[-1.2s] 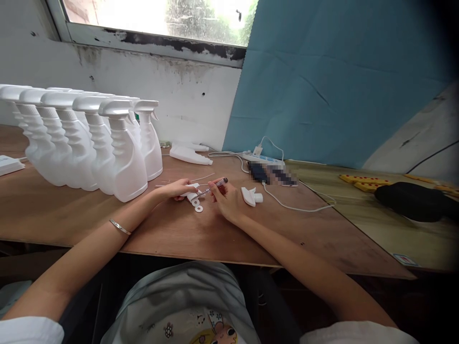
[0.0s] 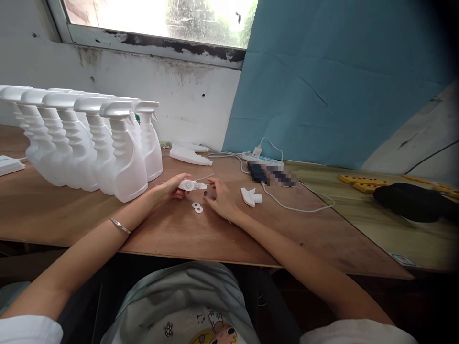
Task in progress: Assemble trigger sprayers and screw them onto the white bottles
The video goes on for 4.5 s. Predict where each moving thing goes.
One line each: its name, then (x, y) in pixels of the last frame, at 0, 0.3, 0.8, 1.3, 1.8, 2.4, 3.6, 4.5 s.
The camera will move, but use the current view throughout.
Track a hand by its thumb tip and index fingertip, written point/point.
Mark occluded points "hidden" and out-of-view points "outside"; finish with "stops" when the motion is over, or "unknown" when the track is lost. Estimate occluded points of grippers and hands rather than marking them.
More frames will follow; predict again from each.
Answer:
white trigger sprayer head: (191, 185) (193, 190) (244, 175) (246, 176) stops
white trigger sprayer head: (250, 197) (250, 197) (250, 197) (250, 197) (243, 197) (236, 180) (248, 181) (248, 181)
small clear-handled screwdriver: (210, 195) (212, 199) (216, 206) stops
white plastic bottle: (129, 164) (129, 164) (129, 164) (129, 164) (129, 164) (129, 164) (129, 154) (196, 160)
white trigger sprayer head: (118, 112) (118, 112) (118, 112) (118, 112) (118, 112) (118, 112) (117, 111) (167, 107)
left hand: (192, 176)/(190, 187) (197, 175)/(199, 190) (198, 183)/(199, 189) (199, 188)/(200, 191) (200, 188)/(200, 191) (200, 189)/(200, 192) (148, 151)/(116, 123) (187, 117)/(184, 119)
right hand: (206, 196)/(207, 181) (201, 194)/(200, 190) (247, 175)/(250, 176) (250, 175)/(258, 171) (238, 197)/(243, 187) (244, 179)/(241, 176) (229, 184)/(231, 180) (217, 184)/(214, 175)

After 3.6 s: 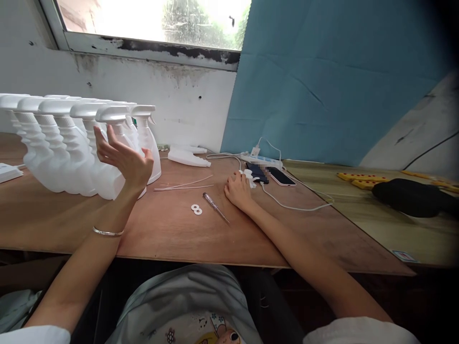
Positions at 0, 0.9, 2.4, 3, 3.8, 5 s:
white plastic bottle: (127, 158) (194, 162) (229, 158) (212, 174) (211, 161) (197, 161)
white trigger sprayer head: (114, 116) (164, 110) (271, 94) (253, 168) (253, 166) (223, 189)
left hand: (145, 155)/(112, 127) (184, 120)/(180, 122) (214, 177)/(211, 170) (194, 166)/(192, 169) (192, 163)/(188, 164) (188, 159)/(183, 161)
right hand: (228, 185)/(230, 181) (215, 186)/(212, 177) (215, 179)/(219, 171) (253, 161)/(246, 162) (255, 159)/(247, 166) (220, 184)/(216, 176)

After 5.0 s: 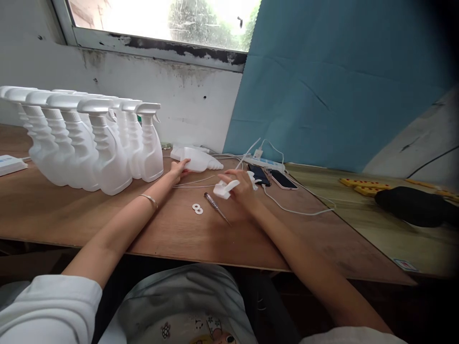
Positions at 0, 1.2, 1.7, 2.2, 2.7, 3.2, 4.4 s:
white plastic bottle: (199, 161) (214, 154) stops
white trigger sprayer head: (224, 189) (200, 183) (195, 186) (195, 184) (197, 192) (199, 192) (200, 188)
thin translucent dip tube: (247, 154) hidden (249, 202) (243, 208) (237, 214) hidden hidden
left hand: (191, 158)/(185, 160) (207, 184)/(204, 187) (206, 187)/(203, 188) (206, 195)/(202, 191) (208, 202)/(205, 201) (210, 196)/(209, 197) (210, 198)/(197, 190)
right hand: (222, 184)/(218, 177) (212, 188)/(208, 177) (206, 192)/(208, 193) (202, 196)/(202, 198) (203, 204)/(212, 208) (208, 199)/(211, 205) (211, 197)/(211, 201)

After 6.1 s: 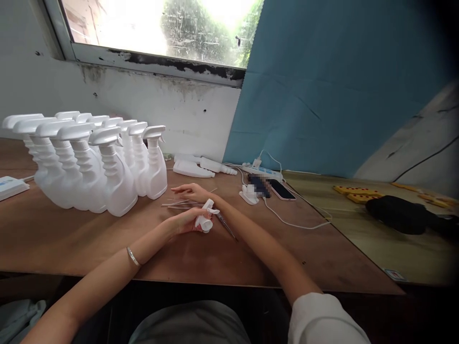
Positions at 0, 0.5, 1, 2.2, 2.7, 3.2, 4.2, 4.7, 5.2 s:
small clear-handled screwdriver: (225, 225) (227, 224) (219, 202) (206, 225) (220, 207) (223, 201) (220, 198) (216, 199) (216, 200)
white trigger sprayer head: (206, 217) (198, 203) (192, 202) (198, 205) (197, 203) (196, 203) (199, 209) (196, 204) (192, 197)
thin translucent dip tube: (188, 203) (205, 205) stops
white ring gasket: hidden (200, 206) (193, 202) (197, 207) (197, 205) (196, 205) (199, 212) (198, 214) (198, 216)
left hand: (211, 217)/(214, 216) (200, 199)/(200, 203) (197, 199)/(198, 203) (202, 199)/(199, 210) (199, 198)/(197, 208) (198, 197)/(197, 207) (205, 201)/(200, 213) (202, 205)/(197, 207) (196, 199)/(192, 200)
right hand: (182, 195)/(173, 190) (213, 215)/(217, 212) (218, 207)/(220, 200) (202, 219)/(201, 223) (209, 206)/(211, 204) (213, 199)/(215, 199) (212, 196)/(215, 197) (209, 199)/(211, 200) (209, 199)/(211, 201)

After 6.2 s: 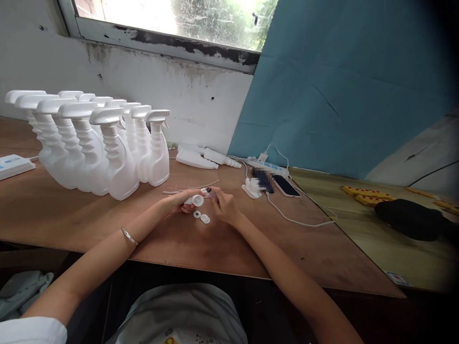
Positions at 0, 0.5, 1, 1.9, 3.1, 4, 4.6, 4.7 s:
small clear-handled screwdriver: (212, 194) (218, 186) (241, 184) (227, 188) stops
white trigger sprayer head: (197, 199) (205, 187) (238, 185) (244, 187) stops
pair of thin translucent dip tubes: (191, 189) (195, 190) (199, 190) (201, 193) (201, 197) stops
left hand: (205, 193)/(198, 201) (198, 180)/(199, 196) (197, 193)/(195, 193) (193, 196)/(193, 194) (190, 196)/(193, 197) stops
right hand: (211, 197)/(206, 189) (217, 190)/(216, 186) (243, 188)/(246, 189) (229, 193)/(227, 196) (225, 194)/(223, 197) (224, 194)/(224, 196) (222, 194)/(221, 196) (222, 195)/(220, 195)

